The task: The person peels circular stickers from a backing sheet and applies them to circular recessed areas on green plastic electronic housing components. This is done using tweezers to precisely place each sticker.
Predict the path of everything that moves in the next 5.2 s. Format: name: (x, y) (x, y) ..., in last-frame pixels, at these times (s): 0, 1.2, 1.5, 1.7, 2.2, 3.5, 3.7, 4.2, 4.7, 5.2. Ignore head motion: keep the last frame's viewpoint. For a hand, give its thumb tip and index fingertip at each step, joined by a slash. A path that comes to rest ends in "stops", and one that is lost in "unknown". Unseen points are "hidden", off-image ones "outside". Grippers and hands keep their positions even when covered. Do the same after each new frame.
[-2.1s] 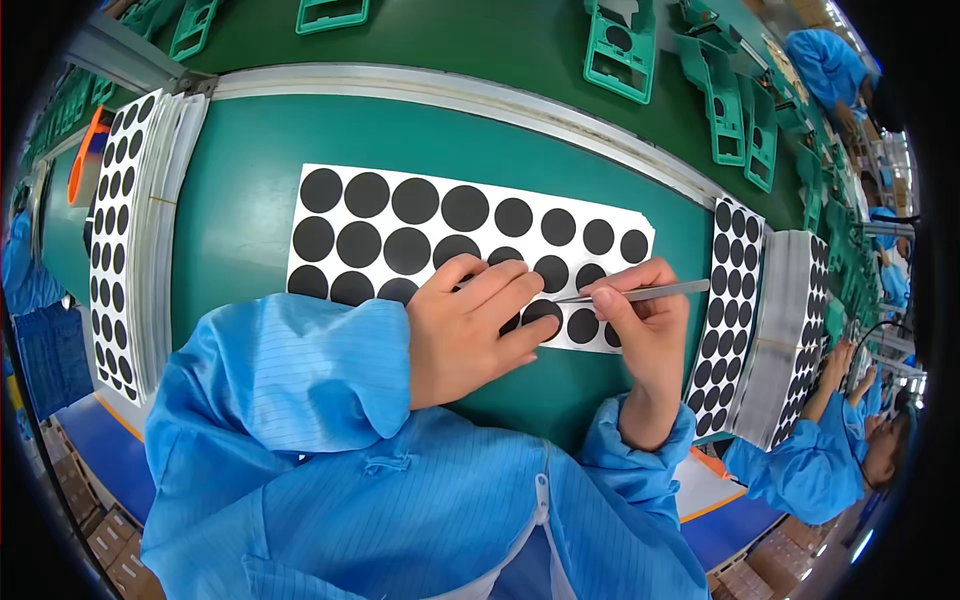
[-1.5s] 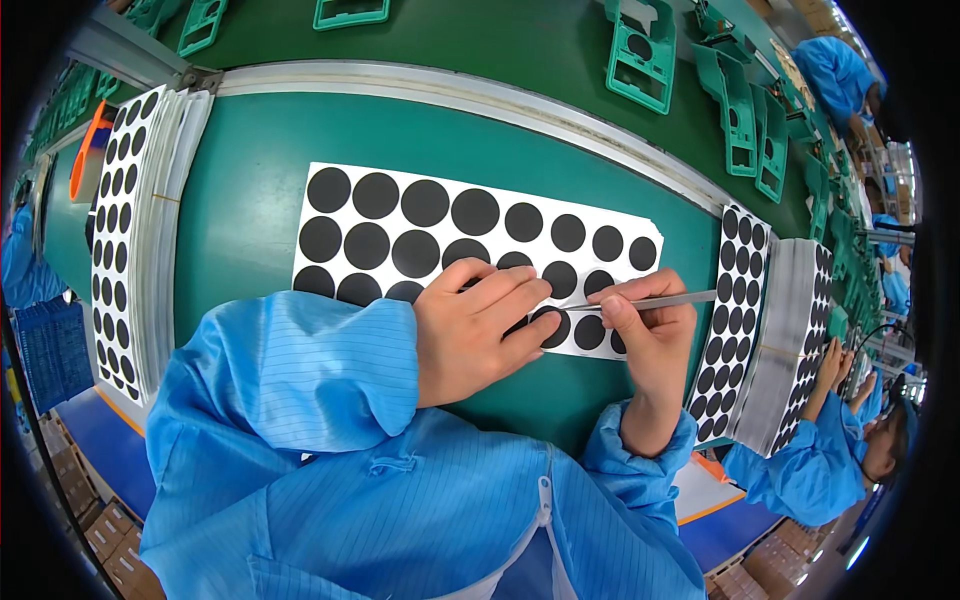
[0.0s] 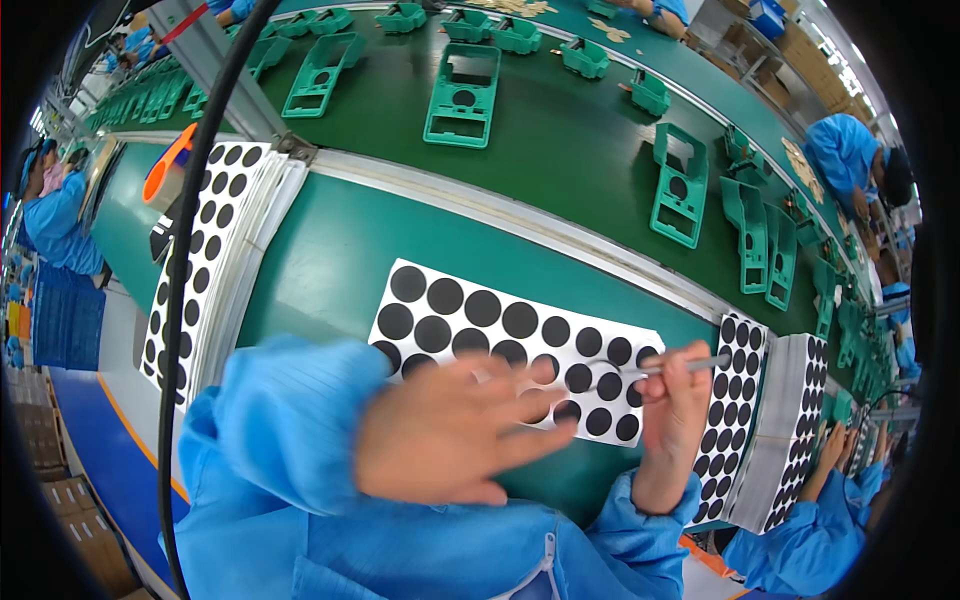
metal tweezers: (675, 367) (640, 365) (637, 364) (633, 361) (649, 356) (588, 344) (584, 342) (572, 333) (558, 332) (533, 353)
green plastic housing: (319, 75) (341, 58) (385, 92) (392, 93) (487, 218) (472, 287) (468, 286) (463, 281) (454, 279) (448, 275)
black ring sticker: (598, 376) (558, 374) (552, 373) (547, 370) (583, 346) (490, 307) (485, 306) (465, 292) (456, 287) (448, 284)
left hand: (497, 472)/(570, 408) (356, 107)/(343, 94) (388, 87)/(384, 77) (364, 95)/(370, 84) (456, 206)/(479, 173) (454, 357)/(484, 274) (451, 357)/(481, 272) (441, 353)/(462, 306) (436, 351)/(456, 303) (433, 349)/(469, 295)
right hand: (676, 363)/(683, 363) (630, 355)/(637, 357) (625, 354)/(634, 355) (619, 352)/(628, 353) (659, 346)/(654, 350) (574, 321)/(588, 332) (568, 320)/(583, 331) (549, 310)/(569, 320) (527, 309)/(544, 312) (494, 319)/(508, 319)

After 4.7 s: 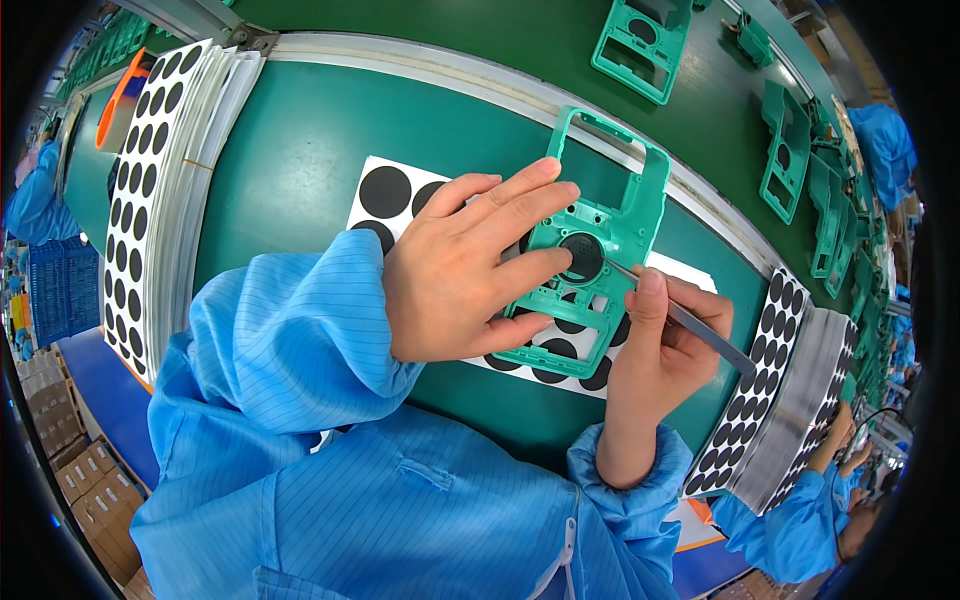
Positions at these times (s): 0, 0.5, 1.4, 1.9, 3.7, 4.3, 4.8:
metal tweezers: (682, 316) (652, 337) (724, 345) (701, 335) (617, 413) (612, 419) (730, 438)
green plastic housing: (583, 249) (578, 247) outside outside stops
black ring sticker: (581, 256) (576, 258) outside (638, 1) stops
black ring sticker: hidden hidden hidden hidden (553, 364) (553, 364) (602, 414)
left hand: (526, 316)/(561, 263) (523, 315)/(580, 254) (495, 8)/outside (529, 58)/(582, 17) (517, 358)/(547, 343) (508, 389)/(551, 344) (472, 408)/(550, 356)
right hand: (648, 280)/(667, 287) (606, 285)/(625, 290) (705, 320)/(711, 317) (672, 310)/(683, 314) (571, 381)/(582, 385) (571, 391)/(584, 396) (674, 429)/(712, 428)

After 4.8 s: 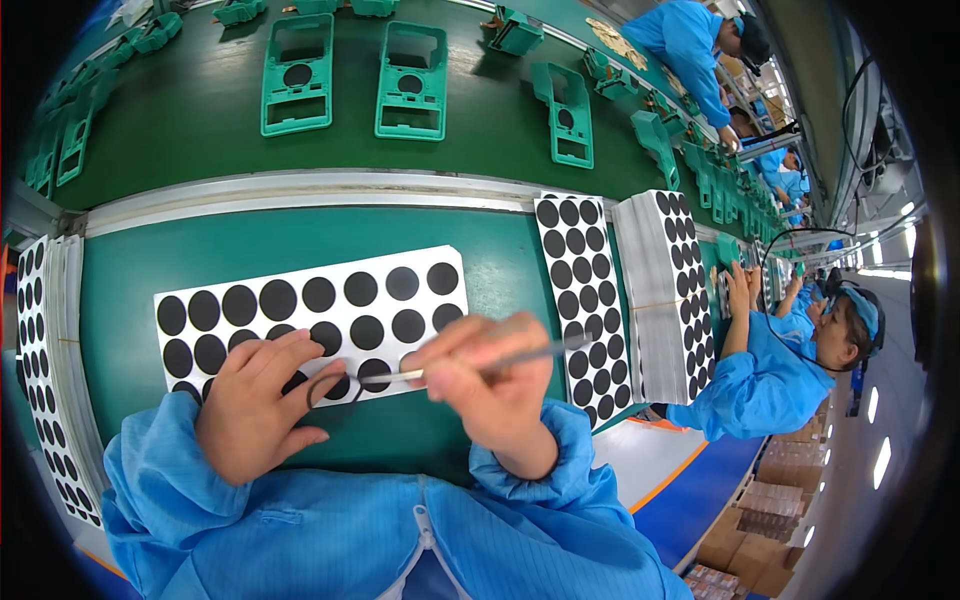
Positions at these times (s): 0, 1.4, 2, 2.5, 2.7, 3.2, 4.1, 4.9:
metal tweezers: (487, 361) (430, 300) (421, 301) (427, 287) (397, 285) (385, 300) (353, 323) (342, 321)
green plastic housing: hidden (133, 110) (179, 141) (277, 292) (267, 291) (271, 290) (262, 289) (261, 290)
black ring sticker: (334, 391) (326, 339) (306, 338) (308, 307) (284, 300) (293, 299) (262, 298) (261, 299)
left hand: (312, 443)/(332, 375) (130, 119)/(129, 95) (137, 154)/(157, 126) (245, 328)/(246, 277) (266, 362)/(245, 276) (267, 377)/(245, 294) (254, 363)/(235, 315) (249, 370)/(245, 322)
right hand: (422, 379)/(455, 362) (408, 296)/(428, 292) (397, 293)/(414, 293) (406, 272)/(422, 275) (379, 268)/(397, 272) (362, 284)/(382, 287) (323, 305)/(348, 304) (306, 305)/(322, 301)

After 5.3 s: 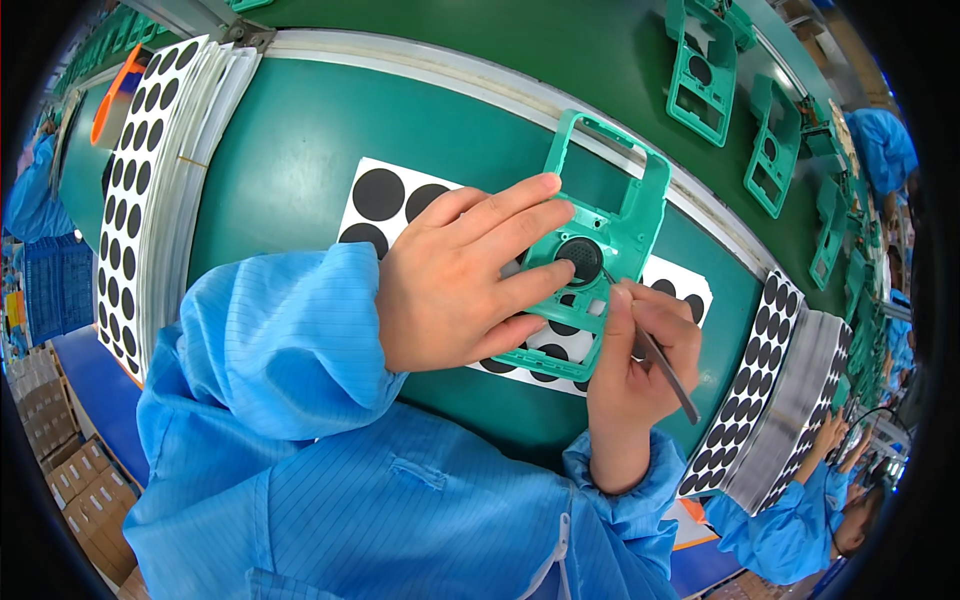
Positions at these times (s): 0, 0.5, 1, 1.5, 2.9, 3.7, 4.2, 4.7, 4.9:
metal tweezers: (651, 345) (701, 386) (704, 377) (688, 363) (687, 353) (664, 338) (645, 328) (634, 354) (633, 356)
green plastic housing: (581, 252) (591, 259) (639, 14) (660, 23) stops
black ring sticker: (578, 262) (586, 267) (639, 14) (659, 23) stops
left hand: (517, 325)/(561, 278) (524, 323)/(596, 277) (569, 31)/(625, 16) (548, 78)/(607, 39) (530, 352)/(572, 331) (517, 316)/(544, 296) (523, 315)/(541, 296) (528, 309)/(550, 286) (523, 320)/(549, 290)
right hand: (612, 300)/(631, 309) (659, 339)/(687, 345) (681, 336)/(703, 340) (667, 329)/(674, 329) (662, 331)/(675, 333) (632, 319)/(652, 317) (601, 306)/(627, 308) (586, 320)/(608, 324) (585, 323)/(608, 329)

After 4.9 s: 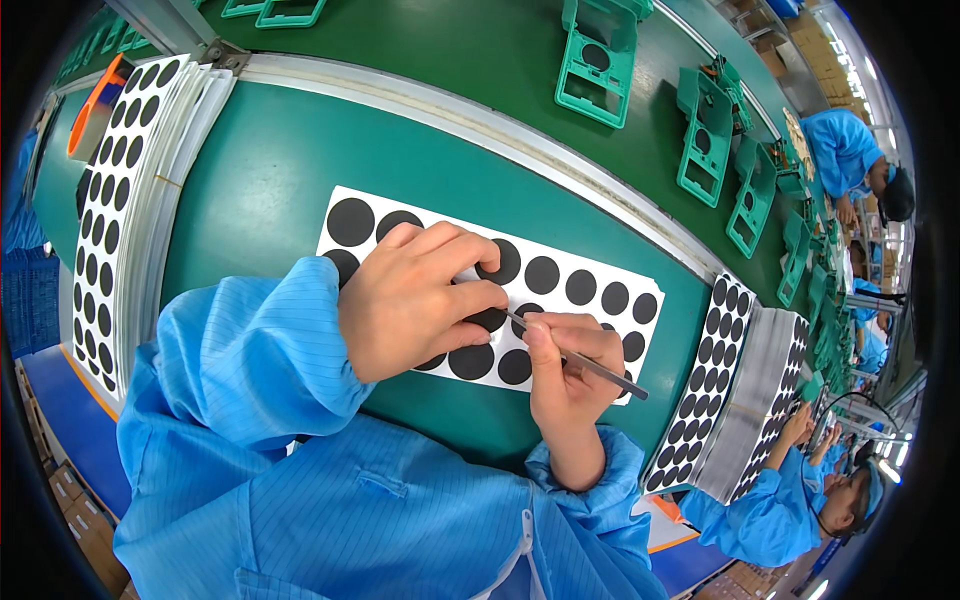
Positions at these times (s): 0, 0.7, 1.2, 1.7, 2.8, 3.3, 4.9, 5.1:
metal tweezers: (579, 358) (657, 371) (614, 341) (608, 342) (604, 336) (640, 338) (559, 335) (554, 331)
green plastic housing: hidden outside outside outside outside (421, 65) (420, 230) (417, 227)
black ring sticker: (486, 312) (554, 338) (497, 328) (484, 334) (490, 328) (540, 314) (434, 250) (430, 247)
left hand: (474, 333)/(496, 304) (442, 359)/(490, 297) (329, 15)/outside outside outside (344, 101)/(382, 66) (389, 324)/(410, 234) (386, 322)/(405, 233)
right hand: (531, 332)/(554, 336) (645, 353)/(656, 358) (595, 324)/(607, 329) (589, 329)/(602, 331) (584, 319)/(597, 325) (642, 321)/(642, 328) (513, 292)/(551, 301) (507, 287)/(548, 300)

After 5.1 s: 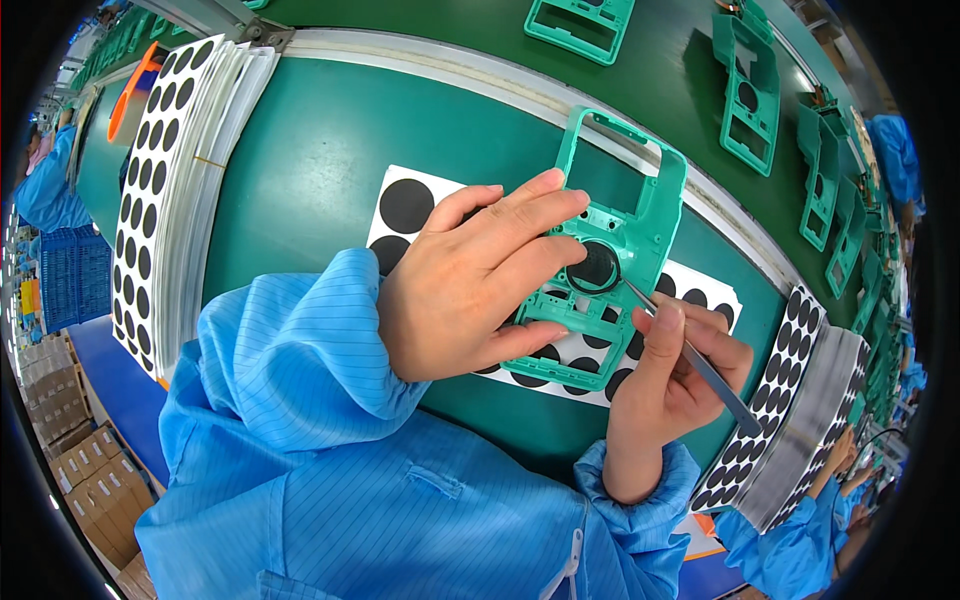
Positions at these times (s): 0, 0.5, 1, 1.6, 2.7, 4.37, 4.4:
metal tweezers: (694, 355) (690, 347) (680, 336) (698, 336) (699, 298) hidden hidden
green plastic housing: (595, 253) (586, 246) (576, 241) (566, 235) outside stops
black ring sticker: (593, 267) (583, 259) (574, 253) (564, 245) outside stops
left hand: (540, 332)/(576, 254) (529, 325)/(564, 273) unknown
right hand: (659, 313)/(693, 328) (649, 303)/(682, 313) (636, 291)/(662, 301) (665, 297)/(692, 305) (696, 273)/(690, 286) (654, 249)/(655, 272) (655, 250)/(655, 271)

